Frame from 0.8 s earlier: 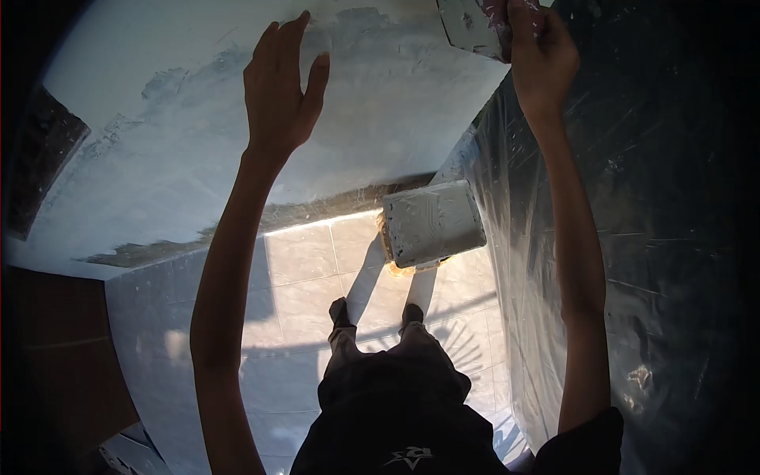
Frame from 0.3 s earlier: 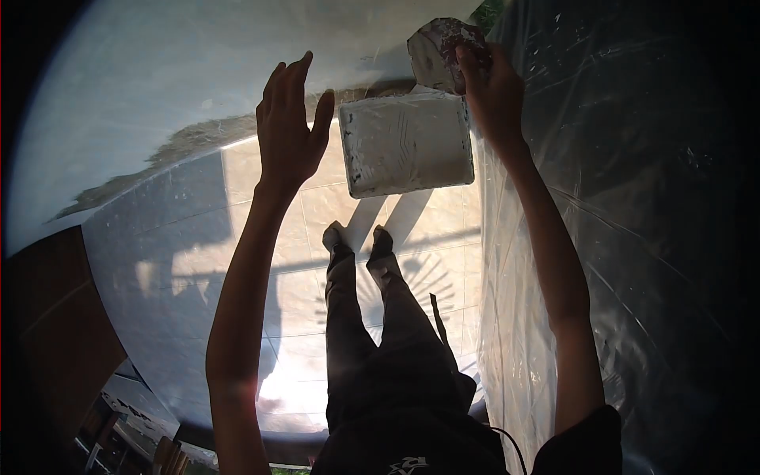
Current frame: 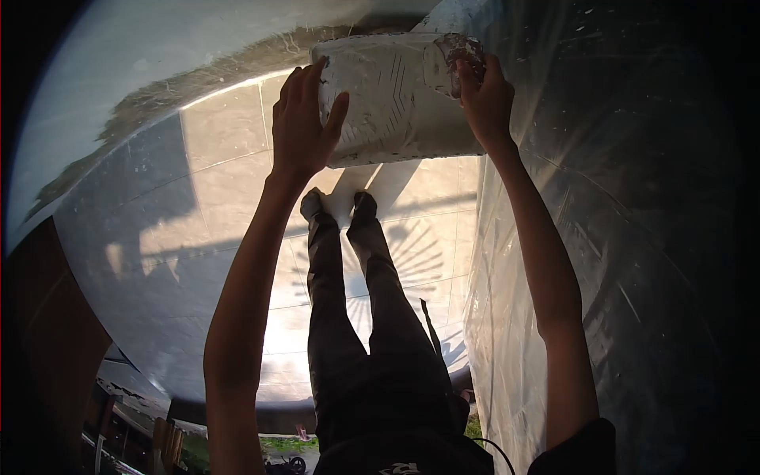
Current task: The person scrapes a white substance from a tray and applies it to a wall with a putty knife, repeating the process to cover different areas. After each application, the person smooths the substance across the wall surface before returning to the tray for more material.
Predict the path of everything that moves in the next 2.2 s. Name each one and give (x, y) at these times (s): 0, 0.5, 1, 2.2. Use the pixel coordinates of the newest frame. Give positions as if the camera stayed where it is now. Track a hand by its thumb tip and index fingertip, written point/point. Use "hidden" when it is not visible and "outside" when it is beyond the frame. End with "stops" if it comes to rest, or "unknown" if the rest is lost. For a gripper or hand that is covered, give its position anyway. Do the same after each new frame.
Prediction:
putty knife with dark red grip: (451, 64) (429, 69) (410, 78) (384, 131)
left hand: (344, 96)/(320, 58) (360, 167)/(315, 123) stops
right hand: (454, 59)/(467, 63) (429, 69)/(440, 68) (409, 83)/(414, 81) (385, 128)/(383, 120)

